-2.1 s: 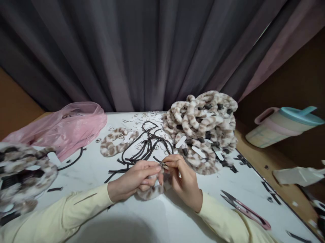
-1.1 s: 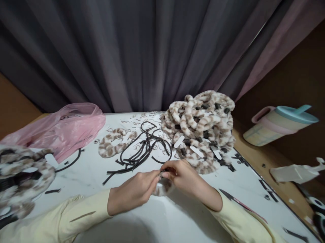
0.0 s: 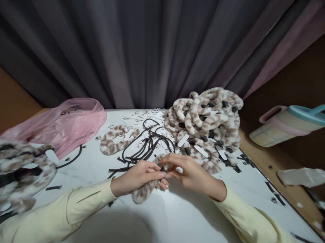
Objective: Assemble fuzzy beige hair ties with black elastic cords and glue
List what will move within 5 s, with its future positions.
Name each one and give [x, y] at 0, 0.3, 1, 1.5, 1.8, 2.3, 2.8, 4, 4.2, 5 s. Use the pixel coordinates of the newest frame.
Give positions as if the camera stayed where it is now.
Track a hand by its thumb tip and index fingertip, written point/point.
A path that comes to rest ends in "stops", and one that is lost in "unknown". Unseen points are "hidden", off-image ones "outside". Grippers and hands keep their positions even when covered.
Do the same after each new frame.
fuzzy beige spotted hair tie: [150, 180] [149, 177] [151, 170] [148, 165] [149, 165] [150, 164] [150, 161] [155, 156] [153, 157] [152, 157]
pink thread snips: [250, 210] [250, 210] [250, 210] [250, 210] [250, 210] [250, 210] [250, 210] [250, 210] [250, 210] [234, 191]
left hand: [167, 174]/[167, 178] [163, 164]/[166, 171] [161, 160]/[158, 169] [159, 163]/[147, 170] [159, 163]/[148, 172] [159, 159]/[150, 168] [162, 161]/[152, 171] [166, 162]/[166, 173] [166, 163]/[165, 175] [165, 160]/[163, 175]
right hand: [170, 171]/[160, 168] [169, 164]/[164, 164] [160, 163]/[165, 185] [162, 166]/[167, 180] [165, 168]/[167, 177] [167, 175]/[162, 177] [166, 173]/[159, 170] unknown

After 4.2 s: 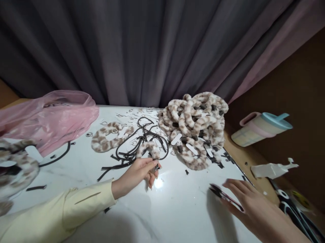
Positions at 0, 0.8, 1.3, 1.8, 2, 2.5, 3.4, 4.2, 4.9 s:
pink thread snips: [227, 198] [219, 183] [171, 177] [166, 177] stops
left hand: [161, 159]/[160, 170] [161, 157]/[158, 171] [158, 154]/[157, 164] [158, 157]/[156, 165] [158, 157]/[156, 164] [158, 155]/[156, 165] [160, 157]/[158, 165] [161, 157]/[158, 167] [161, 157]/[157, 167]
right hand: [219, 193]/[218, 186] [222, 191]/[216, 182] [172, 179]/[167, 171] [166, 178]/[163, 181] [165, 178]/[163, 182] [165, 181]/[161, 173] [166, 174]/[163, 178] [167, 177]/[165, 180] [165, 176]/[162, 180]

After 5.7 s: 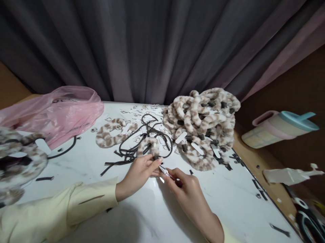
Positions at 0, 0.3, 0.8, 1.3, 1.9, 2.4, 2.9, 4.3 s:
fuzzy beige spotted hair tie: [148, 148] [148, 148] [151, 151] [152, 152] [153, 152] [155, 153] [157, 155] [154, 153]
pink thread snips: [169, 175] [185, 173] [187, 175] [190, 176] stops
white glue bottle: [286, 176] [286, 176] [286, 176] [286, 176] [286, 176] [286, 176] [296, 177] [182, 178]
left hand: [165, 160]/[162, 163] [163, 158]/[160, 164] [166, 162]/[164, 166] [167, 164]/[164, 170] [167, 165]/[164, 173] [166, 169]/[164, 171] [166, 172]/[162, 166] [167, 167]/[163, 176]
right hand: [166, 174]/[167, 183] [182, 174]/[187, 181] [170, 170]/[170, 179] [169, 169]/[168, 180] [167, 171]/[166, 179] [291, 182]/outside [291, 170]/[287, 173] [190, 184]/[188, 185]

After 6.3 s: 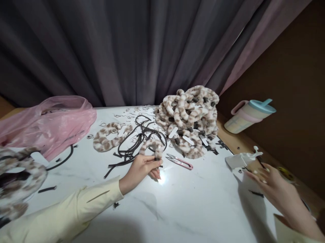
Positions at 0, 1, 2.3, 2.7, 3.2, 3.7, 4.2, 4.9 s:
fuzzy beige spotted hair tie: [151, 150] [147, 144] stops
pink thread snips: [180, 162] [169, 164] [162, 162] stops
left hand: [166, 161]/[162, 170] [155, 148]/[156, 150] [158, 151]/[158, 156] [158, 151]/[157, 158] [157, 151]/[157, 157] [156, 150]/[158, 154] [157, 150]/[159, 152] [157, 151]/[157, 156]
right hand: [246, 168]/[256, 170] [165, 158]/[171, 171] [160, 155]/[159, 169] [161, 155]/[159, 169] [161, 155]/[159, 170] [160, 157]/[161, 171] stops

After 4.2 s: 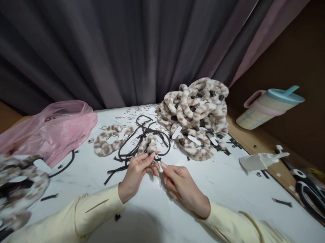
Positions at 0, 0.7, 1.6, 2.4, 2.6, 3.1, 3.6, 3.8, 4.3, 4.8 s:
fuzzy beige spotted hair tie: [148, 148] [148, 147] [148, 148] [148, 148] [148, 148] [147, 147] [148, 148] [148, 148] [148, 148] [151, 155]
pink thread snips: [162, 167] [163, 167] [163, 167] [163, 166] [163, 166] [163, 166] [163, 166] [163, 166] [166, 162] [167, 160]
left hand: [157, 154]/[160, 156] [157, 155]/[158, 161] [156, 155]/[158, 161] [157, 155]/[157, 163] [157, 155]/[157, 162] [155, 153]/[158, 155] [156, 154]/[160, 156] [156, 155]/[160, 159] [158, 156]/[159, 163] [162, 169]/[161, 181]
right hand: [162, 162]/[166, 179] [161, 161]/[165, 178] [159, 163]/[164, 179] [161, 161]/[166, 177] [160, 161]/[169, 178] [161, 163]/[168, 180] [159, 162]/[166, 178] [160, 162]/[167, 178] [164, 157]/[171, 174] [157, 160]/[174, 168]

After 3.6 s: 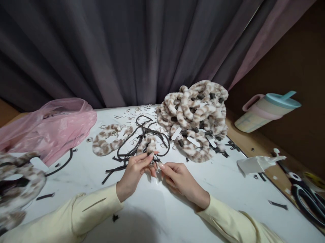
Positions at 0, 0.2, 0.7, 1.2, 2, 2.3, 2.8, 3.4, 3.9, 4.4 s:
fuzzy beige spotted hair tie: [147, 148] [147, 148] [148, 148] [150, 155] [149, 155] [149, 154] [152, 153] [152, 153] [149, 150] [149, 150]
pink thread snips: [162, 167] [162, 167] [166, 163] [167, 161] [189, 156] [197, 162] [200, 163] [200, 163] hidden hidden
white glue bottle: [256, 164] [256, 164] [256, 164] [256, 164] [256, 164] [256, 164] [256, 164] [256, 162] [186, 167] [178, 167]
left hand: [156, 154]/[159, 157] [156, 155]/[159, 159] [157, 156]/[159, 164] [161, 170]/[160, 182] [162, 167]/[155, 179] [160, 162]/[159, 171] [159, 163]/[159, 169] [160, 162]/[159, 171] [161, 159]/[159, 172] [161, 159]/[160, 172]
right hand: [159, 162]/[165, 179] [159, 162]/[166, 179] [164, 158]/[170, 175] [157, 161]/[173, 169] [189, 159]/[194, 163] [196, 164]/[194, 160] [306, 186]/[320, 174] [248, 165]/[249, 162] [193, 171]/[184, 163] [188, 170]/[178, 165]

